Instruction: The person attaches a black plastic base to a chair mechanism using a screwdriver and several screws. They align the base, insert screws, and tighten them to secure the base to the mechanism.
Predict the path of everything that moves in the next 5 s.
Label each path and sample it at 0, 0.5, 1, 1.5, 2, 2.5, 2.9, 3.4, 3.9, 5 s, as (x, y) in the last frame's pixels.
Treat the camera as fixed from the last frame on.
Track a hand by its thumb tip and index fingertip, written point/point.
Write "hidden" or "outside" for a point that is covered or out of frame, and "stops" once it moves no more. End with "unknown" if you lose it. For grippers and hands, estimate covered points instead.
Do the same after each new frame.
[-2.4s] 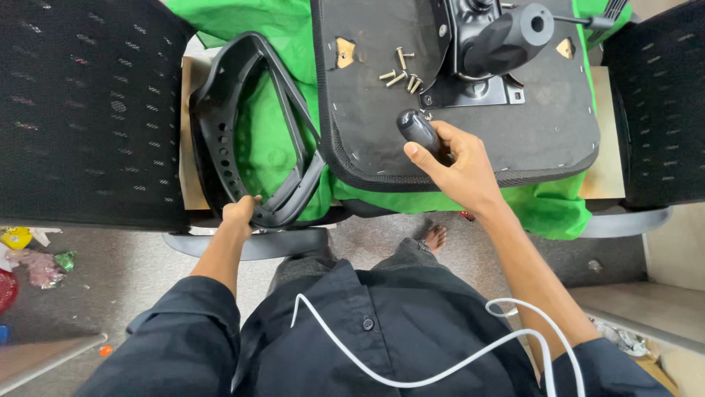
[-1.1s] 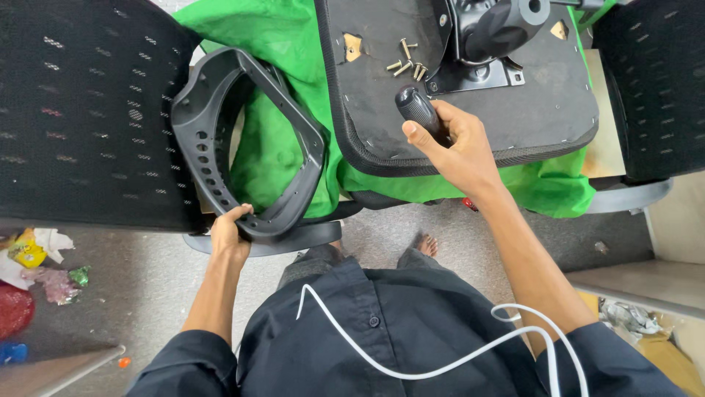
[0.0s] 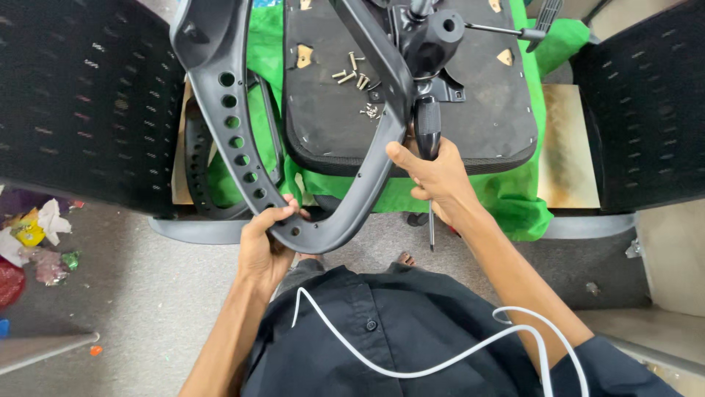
black plastic loop frame with holes: (222, 62) (250, 92) (206, 83) (190, 62) (181, 49) (186, 46) (210, 50) (225, 79) (210, 81) (199, 86)
black-handled screwdriver: (428, 154) (441, 160) (453, 78) (434, 47) (474, 2) outside (495, 8) (430, 134) (420, 129) (422, 161)
chair mechanism with gas cylinder: (422, 53) (422, 53) (422, 53) (401, 45) (408, 29) (418, 10) (423, 14) (398, 18) stops
left hand: (288, 210)/(289, 198) (334, 214)/(324, 207) (295, 212)/(295, 206) (287, 213)/(280, 201) (278, 205)/(267, 189) (281, 203)/(269, 187) (296, 204)/(286, 187) (309, 198)/(303, 182) (301, 193)/(293, 202) (298, 163)/(297, 145)
right hand: (388, 144)/(412, 157) (407, 155)/(421, 158) (400, 72)/(450, 34) (389, 52)/(413, 59) (425, 23)/outside outside (459, 9)/outside (391, 119)/(406, 132) (387, 132)/(397, 127) (408, 137)/(403, 133)

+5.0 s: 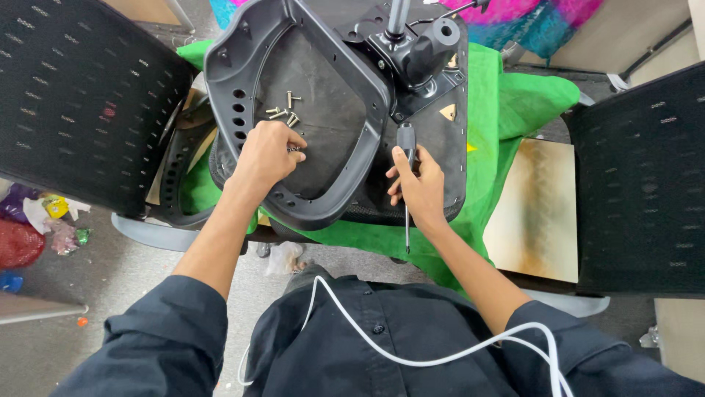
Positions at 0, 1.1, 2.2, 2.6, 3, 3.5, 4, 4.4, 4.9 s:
black-handled screwdriver: (408, 176) (419, 170) (383, 146) (378, 147) (393, 137) (375, 145) (371, 151) stops
small metal screw: hidden (319, 146) (350, 143) (347, 147) hidden hidden hidden hidden hidden
left hand: (300, 156)/(303, 141) (318, 142)/(314, 139) (347, 154)/(348, 131) (344, 148)/(339, 120) (353, 141)/(344, 132) (356, 165)/(346, 160) stops
right hand: (398, 152)/(397, 150) (417, 142)/(415, 145) (354, 143)/(358, 138) (351, 152)/(357, 147) (368, 134)/(377, 129) (364, 143)/(370, 135) (362, 154)/(369, 138) (363, 145)/(366, 140) (360, 148)/(367, 148)

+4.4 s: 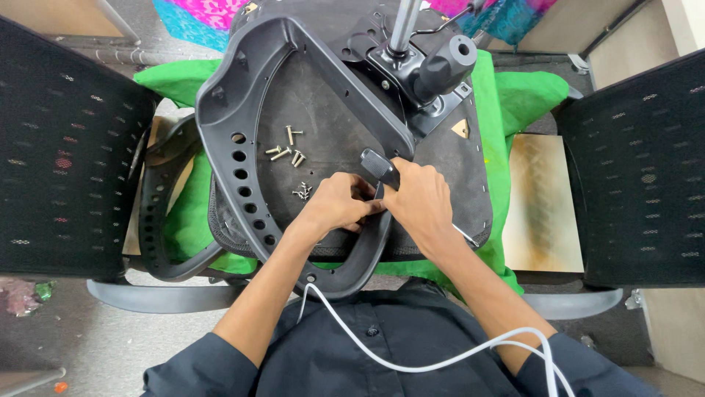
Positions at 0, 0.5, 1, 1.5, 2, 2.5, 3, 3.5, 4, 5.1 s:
black-handled screwdriver: (395, 181) (397, 185) (403, 192) (417, 149) (425, 105) (425, 105) (407, 107) (414, 105) (404, 108) (408, 109)
left hand: (382, 206)/(370, 194) (386, 207)/(372, 197) (387, 206)/(374, 199) (388, 203)/(375, 200) (388, 207)/(377, 180) (387, 209)/(378, 180) (388, 210)/(380, 182) stops
right hand: (390, 181)/(392, 175) (387, 184)/(394, 183) (387, 189)/(391, 187) (400, 142)/(396, 136) (413, 102)/(421, 86) (413, 103)/(421, 88) (390, 124)/(408, 98) (393, 123)/(402, 84) (380, 134)/(413, 113) (391, 135)/(390, 108)

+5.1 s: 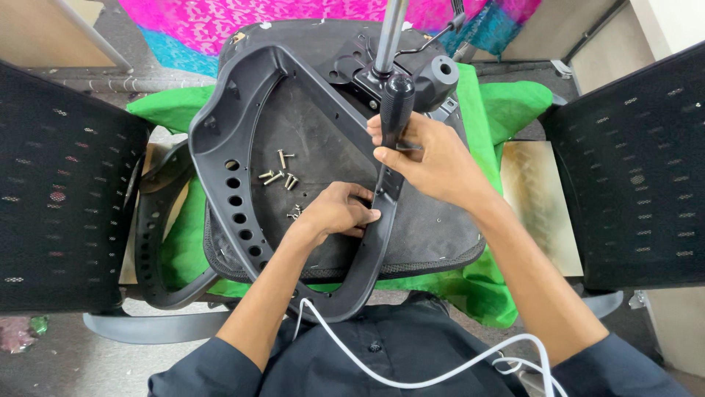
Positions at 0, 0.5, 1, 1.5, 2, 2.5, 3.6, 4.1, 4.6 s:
right hand: (376, 154)/(374, 128) (364, 160)/(394, 136) (379, 155)/(374, 125) (367, 154)/(383, 132) (377, 75)/(365, 109) (400, 64)/(369, 98) (395, 72)/(372, 105) (386, 78)/(372, 113) (377, 74)/(358, 102)

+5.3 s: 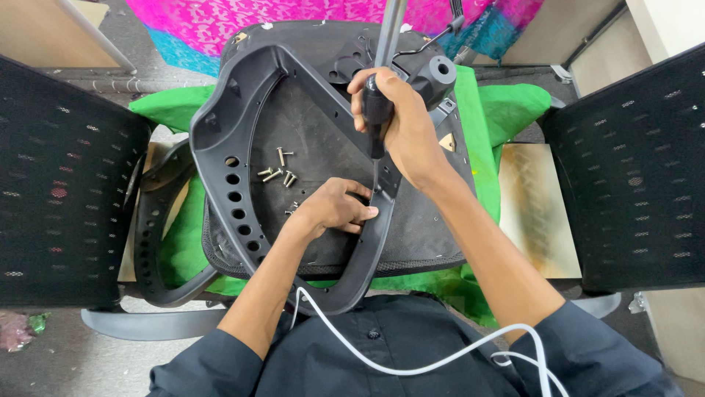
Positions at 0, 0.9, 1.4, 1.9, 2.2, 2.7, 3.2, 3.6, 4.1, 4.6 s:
black-handled screwdriver: (377, 126) (377, 127) (386, 128) (388, 128) (387, 126) (392, 128) (393, 130) (392, 128) (397, 138) (384, 127)
right hand: (387, 77)/(357, 94) (358, 99)/(380, 98) (356, 105)/(382, 97) (381, 82)/(377, 119) (405, 69)/(378, 102) (397, 76)/(378, 118) (398, 81)/(372, 115) (408, 79)/(382, 112) (398, 96)/(391, 139) (392, 76)/(369, 108)

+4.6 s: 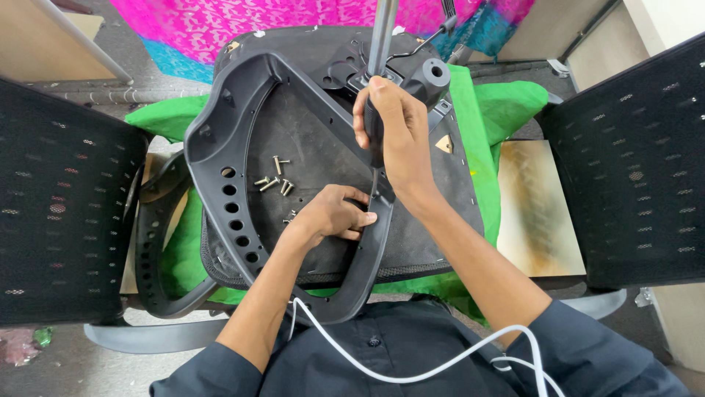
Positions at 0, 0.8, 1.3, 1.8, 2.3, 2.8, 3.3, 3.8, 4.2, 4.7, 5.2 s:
black-handled screwdriver: (376, 135) (377, 131) (374, 134) (371, 132) (368, 138) (396, 135) (382, 133) (376, 139) (394, 137) (372, 133) (382, 146)
right hand: (381, 84)/(360, 116) (382, 76)/(366, 112) (378, 88)/(348, 111) (371, 87)/(353, 116) (367, 89)/(346, 122) (395, 78)/(398, 112) (389, 72)/(377, 107) (368, 98)/(361, 129) (398, 88)/(390, 129) (382, 84)/(364, 121) (378, 105)/(374, 150)

